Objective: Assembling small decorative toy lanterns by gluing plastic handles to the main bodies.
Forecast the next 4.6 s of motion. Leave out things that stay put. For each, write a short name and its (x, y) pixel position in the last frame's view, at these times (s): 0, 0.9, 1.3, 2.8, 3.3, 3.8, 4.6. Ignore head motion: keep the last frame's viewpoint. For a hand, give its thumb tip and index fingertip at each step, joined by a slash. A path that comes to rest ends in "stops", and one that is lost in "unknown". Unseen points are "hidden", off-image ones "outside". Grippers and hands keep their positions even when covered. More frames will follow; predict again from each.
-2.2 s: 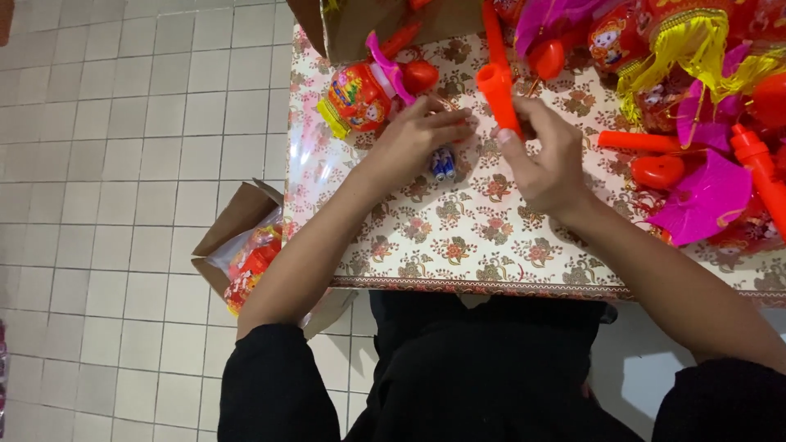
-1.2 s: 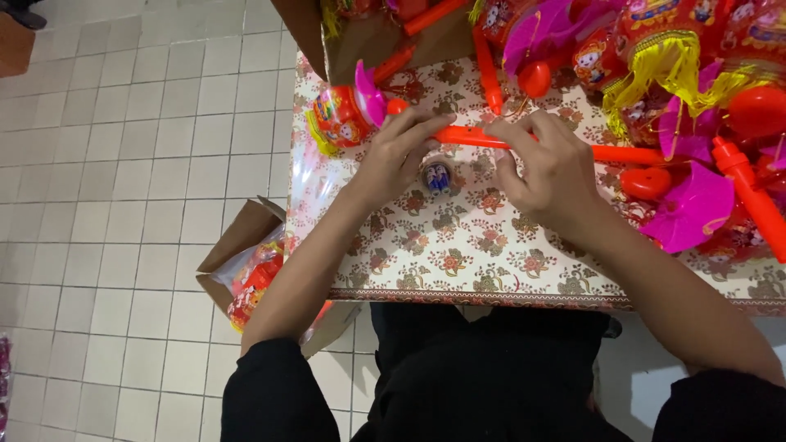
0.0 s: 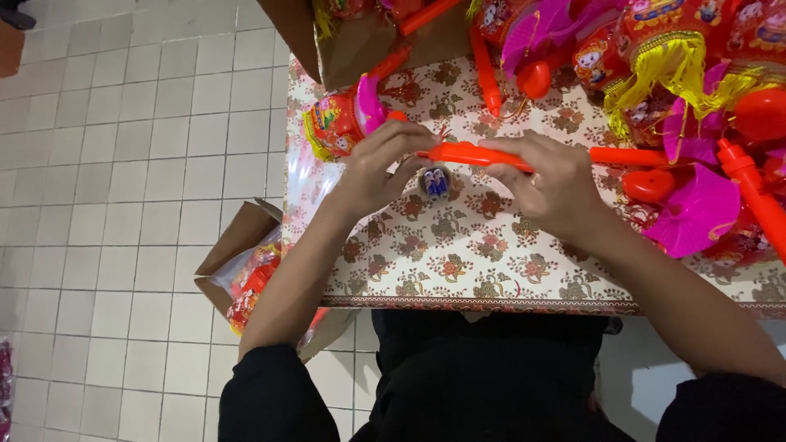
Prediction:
red toy lantern with pink roof and yellow tassel: (340, 122) (340, 122) (340, 122) (340, 122) (340, 122) (359, 148) (443, 143)
orange plastic lantern handle: (481, 156) (477, 176) (477, 177) (465, 164) (477, 193) (493, 147) (570, 130)
small orange handle cap: (429, 153) (429, 168) hidden hidden hidden (466, 108) (564, 85)
left hand: (435, 159)/(441, 142) (443, 180)/(448, 160) (447, 182)/(446, 158) (446, 174)/(439, 149) (451, 180)/(459, 167) (370, 195)/(361, 97) (382, 118)/(440, 91)
right hand: (488, 168)/(487, 150) (485, 180)/(476, 175) (499, 170)/(491, 173) (489, 163)/(492, 153) (484, 178)/(480, 211) (500, 142)/(477, 159) (567, 157)/(546, 146)

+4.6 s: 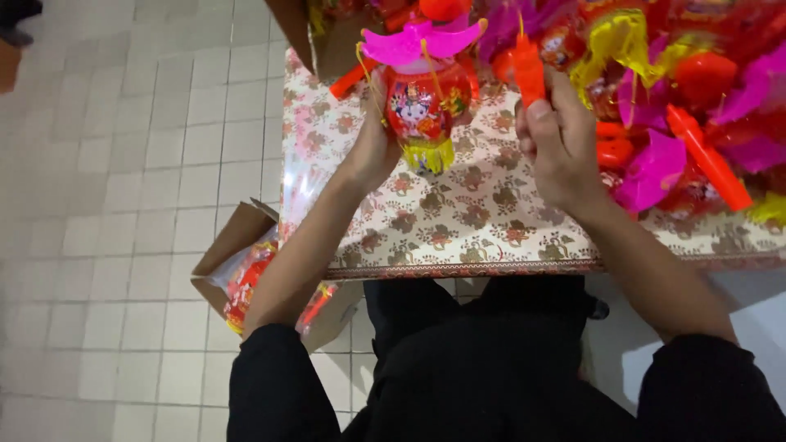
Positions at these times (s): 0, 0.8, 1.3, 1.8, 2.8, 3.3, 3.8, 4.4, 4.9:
second red toy lantern with pink roof and yellow tassel: hidden outside outside (354, 3) (365, 34) (369, 77) (370, 76) (347, 71) (349, 78)
second orange plastic lantern handle: (351, 79) (351, 79) (351, 79) (351, 79) (390, 102) (419, 133) (485, 131) (480, 123) (470, 134)
second small orange handle cap: hidden hidden hidden hidden (412, 83) (445, 82) (481, 81) (459, 112) (446, 133)

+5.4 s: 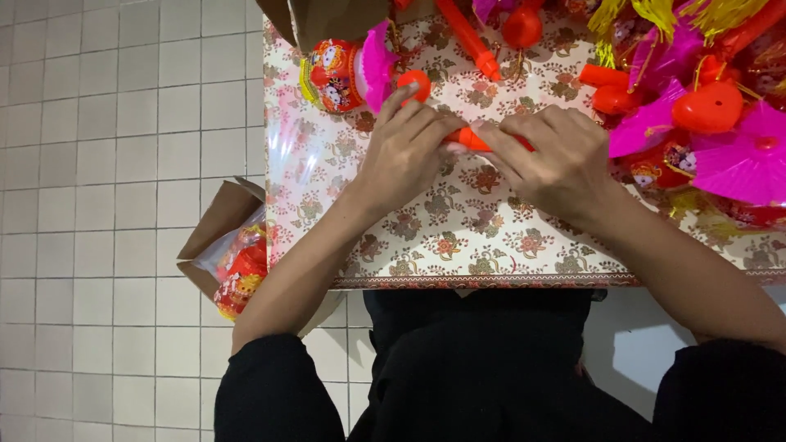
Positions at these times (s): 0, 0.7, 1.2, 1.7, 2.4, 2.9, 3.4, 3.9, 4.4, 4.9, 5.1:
second orange plastic lantern handle: (489, 141) (486, 134) (488, 136) (500, 124) (445, 110) (417, 103) (446, 124) (455, 133) (458, 140) (460, 142) (467, 149)
second small orange handle cap: (456, 135) (454, 137) (453, 135) (441, 113) (444, 109) stops
blue and white AA battery: (426, 159) (426, 159) (426, 159) (426, 159) (426, 159) (424, 155) (494, 123) (480, 135) (479, 142) (479, 142) hidden
second blue and white AA battery: (436, 158) (436, 158) (436, 158) (436, 158) (436, 158) (431, 154) (499, 134) (506, 146) (521, 144) (515, 142) (496, 151)
left hand: (470, 147)/(465, 124) (472, 140)/(469, 124) (470, 140)/(466, 123) (448, 116)/(449, 101) (447, 125)/(451, 105) (417, 114)/(427, 102) (451, 142)/(451, 109) (459, 156)/(468, 119) (463, 162)/(473, 127) (466, 163)/(476, 129) (470, 170)/(480, 134)
right hand: (486, 152)/(491, 129) (483, 138)/(482, 118) (483, 138)/(484, 129) (490, 133)/(482, 102) (460, 165)/(478, 123) (436, 167)/(432, 151) (514, 136)/(516, 117) (512, 158)/(520, 139) (529, 158)/(556, 151) (523, 155)/(548, 147) (495, 165)/(508, 160)

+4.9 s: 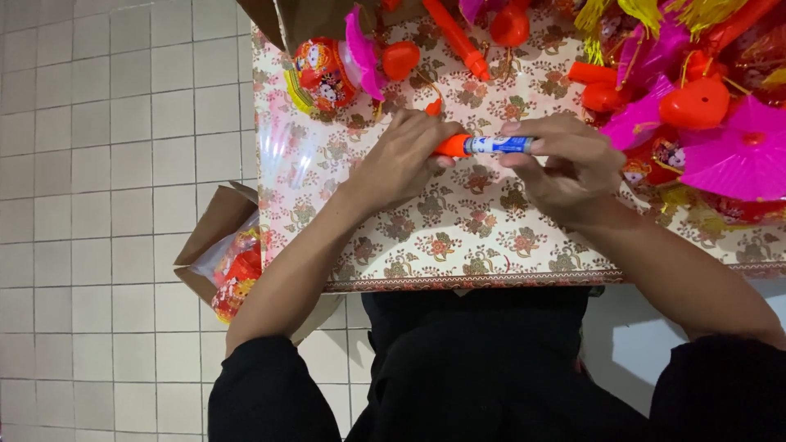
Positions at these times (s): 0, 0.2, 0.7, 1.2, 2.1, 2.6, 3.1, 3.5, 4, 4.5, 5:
second orange plastic lantern handle: (448, 146) (455, 153) (463, 160) (515, 111) (478, 140) (484, 145) (487, 132) (468, 136) (479, 113) (479, 107) (477, 113)
second small orange handle cap: (434, 108) (434, 108) (434, 108) (433, 120) (437, 143) (444, 144) (435, 132) (421, 131) (420, 130) (419, 126) (428, 118)
second blue and white AA battery: (504, 145) (484, 155) (479, 160) (522, 69) hidden hidden hidden hidden hidden hidden hidden
left hand: (456, 166)/(465, 132) (460, 173)/(470, 137) (456, 184)/(463, 144) (421, 135)/(442, 107) (451, 158)/(449, 138) (454, 158)/(457, 139) (446, 145)/(446, 126) (443, 147)/(444, 126) (443, 139)/(442, 118) (439, 132)/(438, 110) (433, 130)/(435, 119)
right hand: (511, 158)/(535, 150) (483, 169)/(496, 164) (463, 172)/(459, 141) (519, 96)/(511, 81) (473, 142)/(470, 131) (469, 159)/(475, 131) (486, 142)/(486, 124) (484, 143)/(481, 137) (500, 111)/(503, 91) (519, 95)/(511, 83) (506, 103)/(500, 99)

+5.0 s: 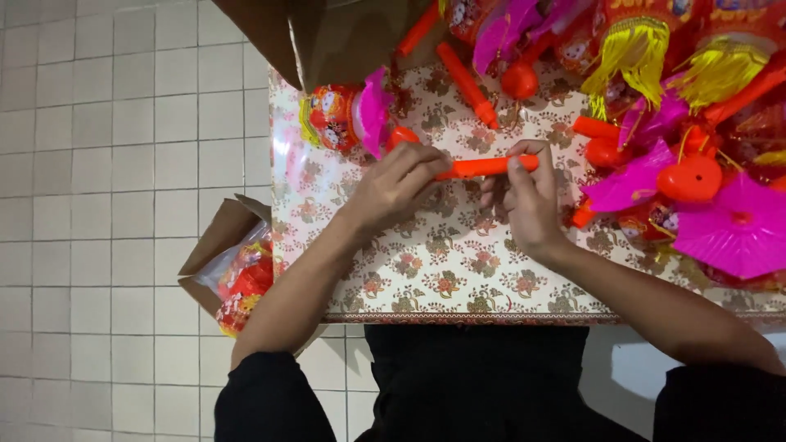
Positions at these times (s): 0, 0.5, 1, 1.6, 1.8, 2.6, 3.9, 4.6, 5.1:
second orange plastic lantern handle: (488, 167) (484, 162) (496, 156) (489, 152) (492, 148) (495, 146) (490, 157) (495, 186) (480, 162)
second small orange handle cap: (442, 173) hidden hidden (438, 156) (440, 156) (444, 154) (445, 159) (452, 152) (458, 148)
left hand: (445, 179)/(447, 170) (441, 176)/(445, 162) (458, 167)/(457, 153) (458, 163)/(452, 149) (453, 159)/(455, 148) (456, 159)/(456, 150) (457, 162)/(457, 156) (478, 180)/(483, 182) (396, 122)/(383, 95)
right hand: (515, 160)/(510, 154) (513, 155)/(511, 147) (524, 149)/(519, 146) (514, 141)/(513, 140) (514, 139)/(512, 137) (508, 138)/(515, 134) (520, 134)/(521, 161) (493, 154)/(496, 196) (495, 168)/(482, 165)

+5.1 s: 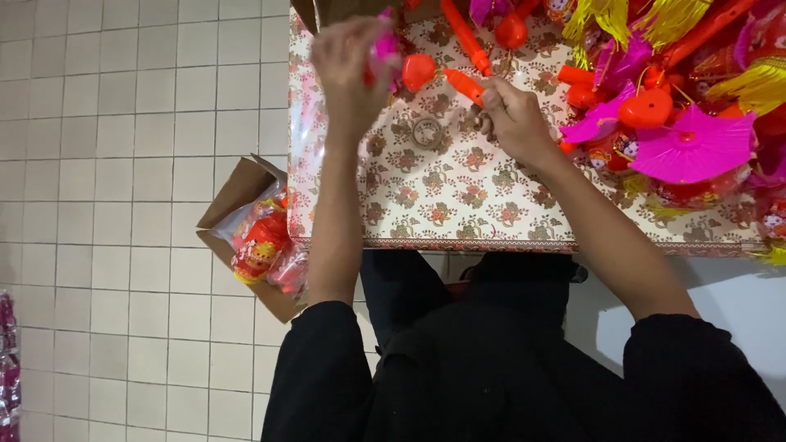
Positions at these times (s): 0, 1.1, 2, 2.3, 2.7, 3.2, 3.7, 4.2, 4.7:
second red toy lantern with pink roof and yellow tassel: (368, 59) (435, 75) (442, 78) (405, 53) (364, 47) (359, 53) stops
second orange plastic lantern handle: (469, 88) (517, 65) (523, 72) (514, 63) (476, 79) (480, 99) (478, 100) stops
second small orange handle cap: (451, 75) (513, 33) (523, 44) (510, 26) (460, 68) hidden hidden hidden (450, 97)
left hand: (397, 48)/(387, 20) (411, 66)/(411, 44) (415, 69)/(414, 46) (421, 74)/(392, 30) (377, 64)/(350, 14) (465, 105)/(465, 85) (461, 96)/(461, 84) stops
right hand: (481, 90)/(472, 95) (522, 79)/(503, 74) (536, 66)/(509, 93) (519, 66)/(497, 83) (494, 80)/(491, 104) (479, 94)/(480, 93) (473, 97)/(484, 87) (479, 94)/(472, 83) (469, 104)/(469, 93)

